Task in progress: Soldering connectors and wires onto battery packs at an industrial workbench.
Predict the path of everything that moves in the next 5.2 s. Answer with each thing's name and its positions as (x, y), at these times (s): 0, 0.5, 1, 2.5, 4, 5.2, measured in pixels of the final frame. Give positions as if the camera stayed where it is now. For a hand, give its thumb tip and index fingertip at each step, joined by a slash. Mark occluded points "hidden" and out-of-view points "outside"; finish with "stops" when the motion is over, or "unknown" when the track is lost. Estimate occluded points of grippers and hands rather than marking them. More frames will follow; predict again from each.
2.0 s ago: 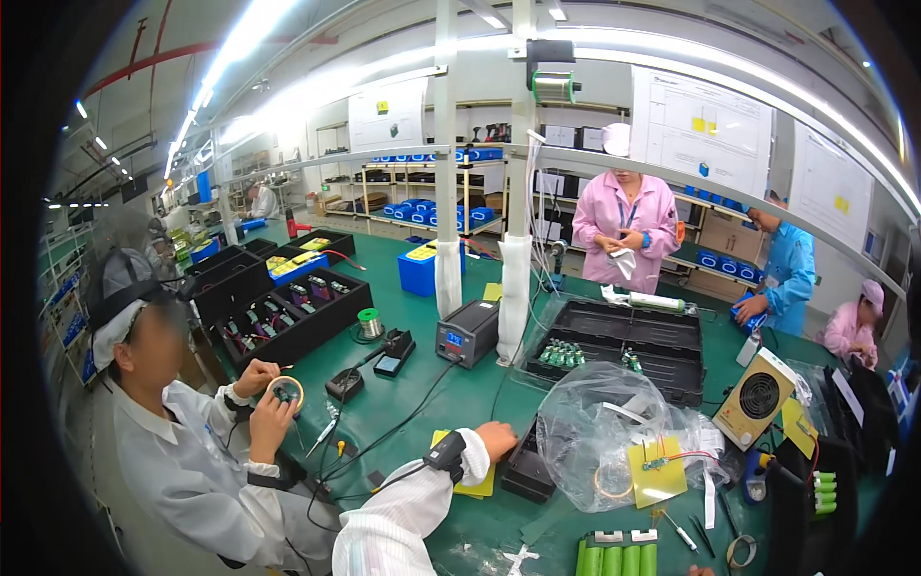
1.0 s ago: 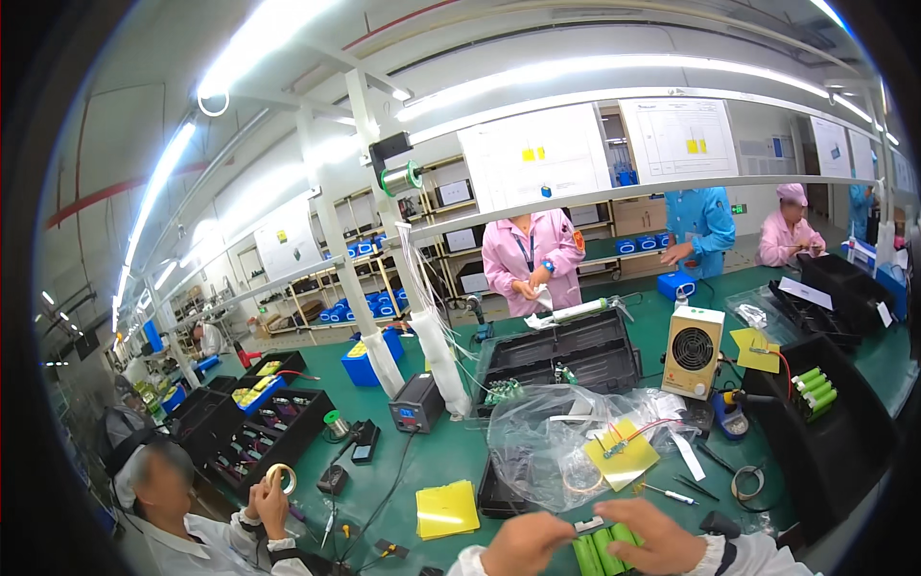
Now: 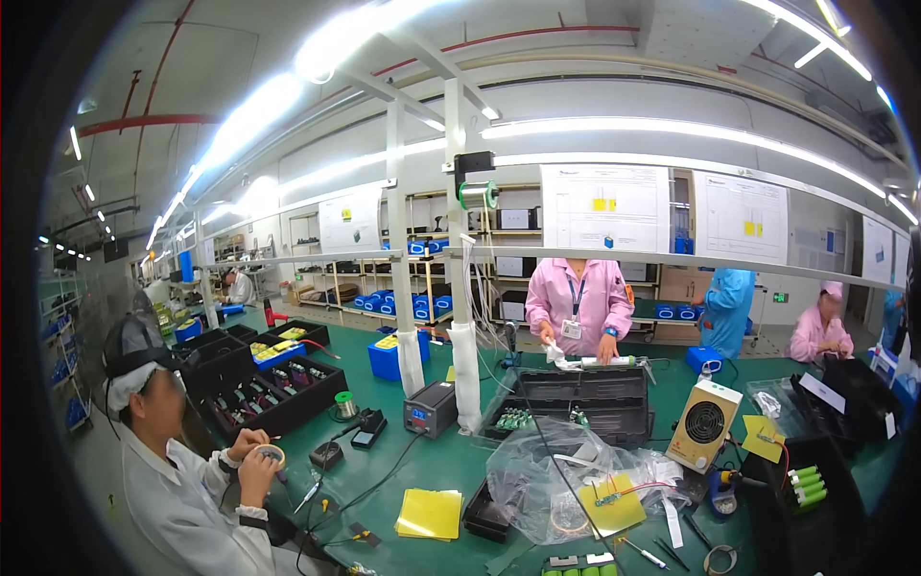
soldering iron: (750, 481) (750, 481) (750, 481) (710, 490) (718, 538) (647, 575)
solder wire in black sleeve: (563, 477) (512, 539) (500, 521) (477, 513) (469, 524) (477, 513)
left hand: outside outside outside outside outside (564, 574)/outside
right hand: outside outside outside (693, 505)/(699, 502) (713, 532)/(720, 519) (627, 566)/(628, 565)

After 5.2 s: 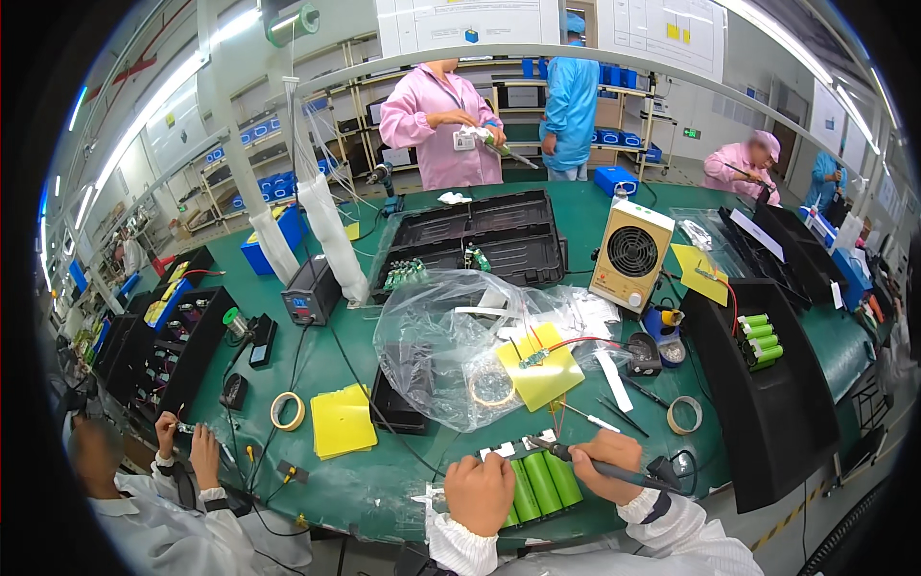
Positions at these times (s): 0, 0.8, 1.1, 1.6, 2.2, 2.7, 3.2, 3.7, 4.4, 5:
solder wire in black sleeve: (380, 415) (393, 408) (388, 410) (399, 412) (378, 440) (373, 419) (377, 419) (378, 418) (366, 426) (372, 421)

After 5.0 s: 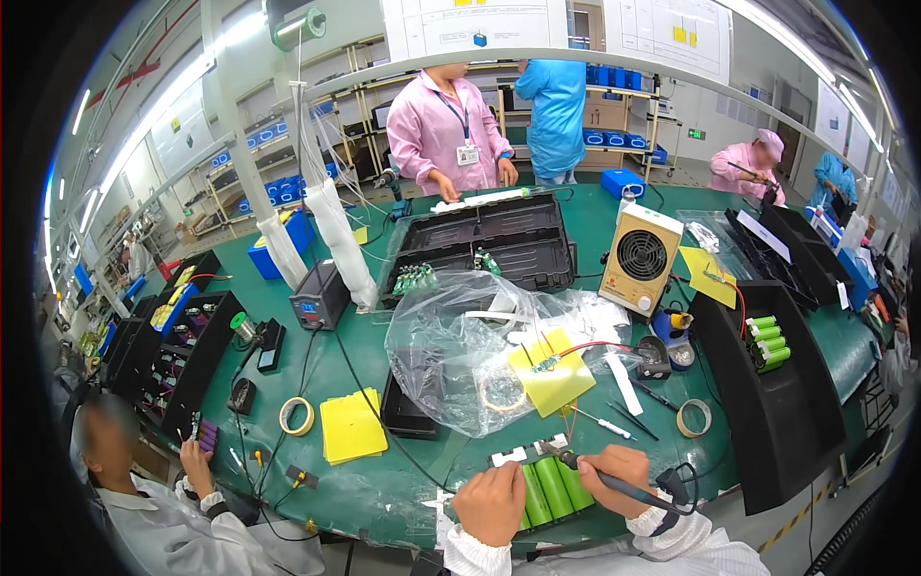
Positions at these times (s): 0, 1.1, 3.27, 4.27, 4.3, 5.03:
soldering iron: (606, 480) (602, 481) (612, 480) (589, 485) stops
solder wire in black sleeve: (383, 426) (396, 416) (363, 415) (380, 413) stops
left hand: (517, 473)/(514, 472) (525, 462)/(522, 465) (492, 472)/(492, 467) (493, 472)/(492, 466) (493, 472)/(493, 466) (501, 466)/(498, 463)
right hand: (585, 465)/(585, 461) (585, 471)/(583, 466) (590, 466)/(589, 463) (567, 471)/(567, 469) stops

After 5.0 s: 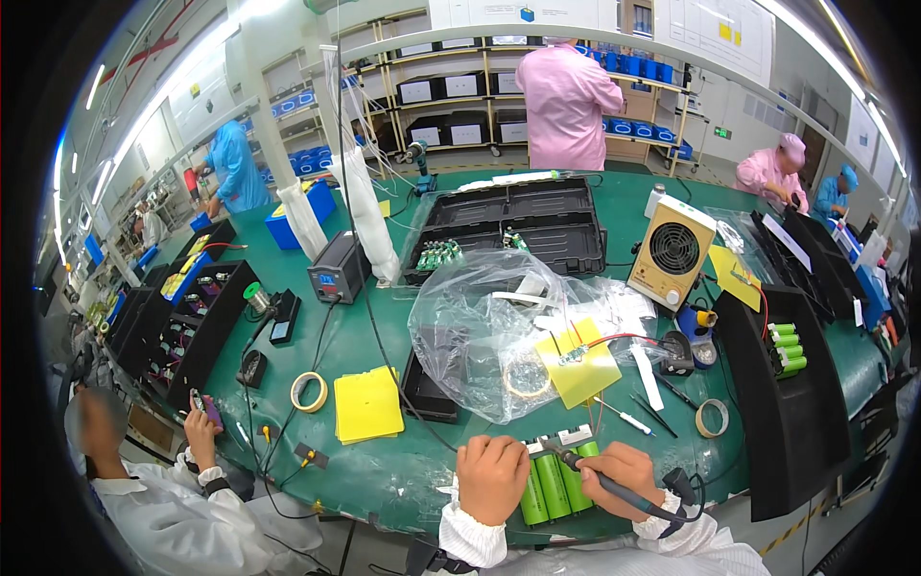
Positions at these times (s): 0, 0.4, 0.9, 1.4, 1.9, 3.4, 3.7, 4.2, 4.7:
soldering iron: (606, 482) (606, 481) (614, 475) (614, 475) (613, 475) (614, 476) (616, 476) (708, 436) (741, 371)
solder wire in black sleeve: (401, 396) (403, 395) (404, 395) (403, 394) (403, 394) (405, 390) (389, 388) (408, 382) (384, 355)
right hand: (588, 471)/(587, 465) (588, 470)/(585, 465) (589, 464)/(592, 458) (590, 464)/(592, 459) (589, 464)/(592, 460) (590, 463)/(593, 460) (592, 462)/(594, 458) (686, 409)/(689, 404) (731, 356)/(727, 354)

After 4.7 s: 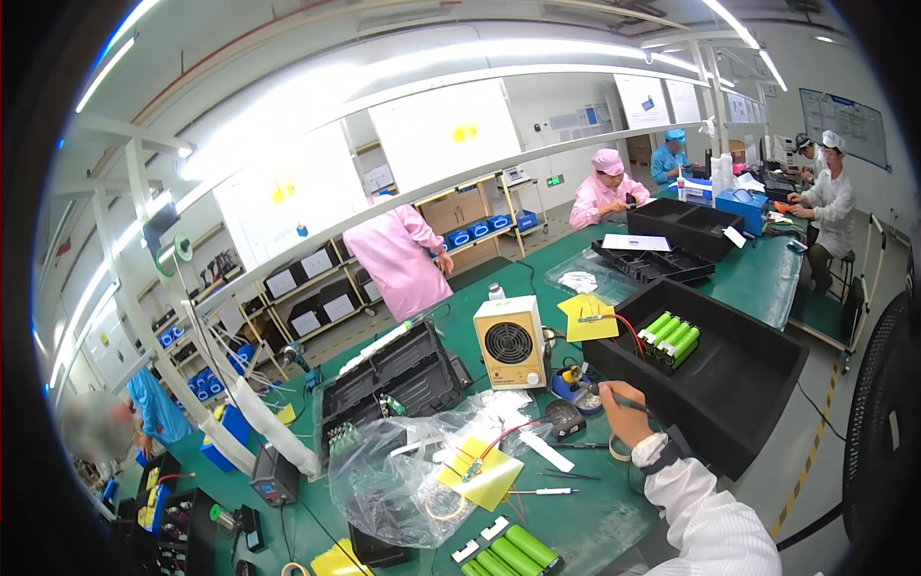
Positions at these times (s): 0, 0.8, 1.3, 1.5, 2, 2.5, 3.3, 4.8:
green battery pack: hidden (508, 562) (507, 564) (496, 558) (500, 567) (488, 566) stops
soldering iron: (619, 397) (597, 374) (597, 374) (597, 374) (597, 374) (597, 374) (577, 504) (550, 553)
solder wire in black sleeve: (324, 530) (374, 558) (371, 553) (377, 542) (379, 564) (334, 573) (332, 569) hidden
right hand: (605, 391)/(603, 390) (523, 542)/(551, 541) (527, 547)/(538, 542) (527, 553)/(546, 542) outside/(555, 556) (595, 399)/(596, 390) (569, 510)/(572, 493) (540, 559)/(534, 550)

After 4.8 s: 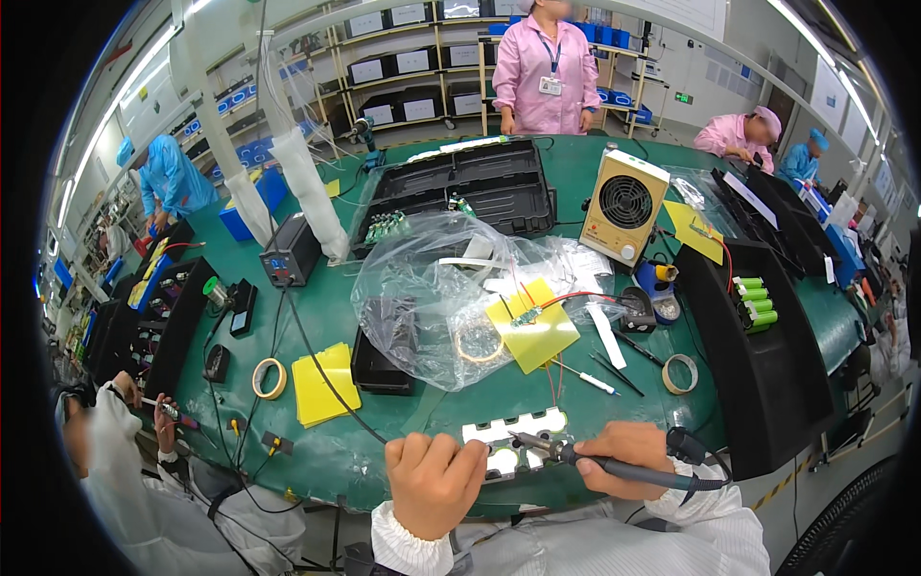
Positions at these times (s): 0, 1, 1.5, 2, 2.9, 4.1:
solder wire in black sleeve: hidden (331, 391) (337, 395) (339, 388) (347, 382) (322, 386)

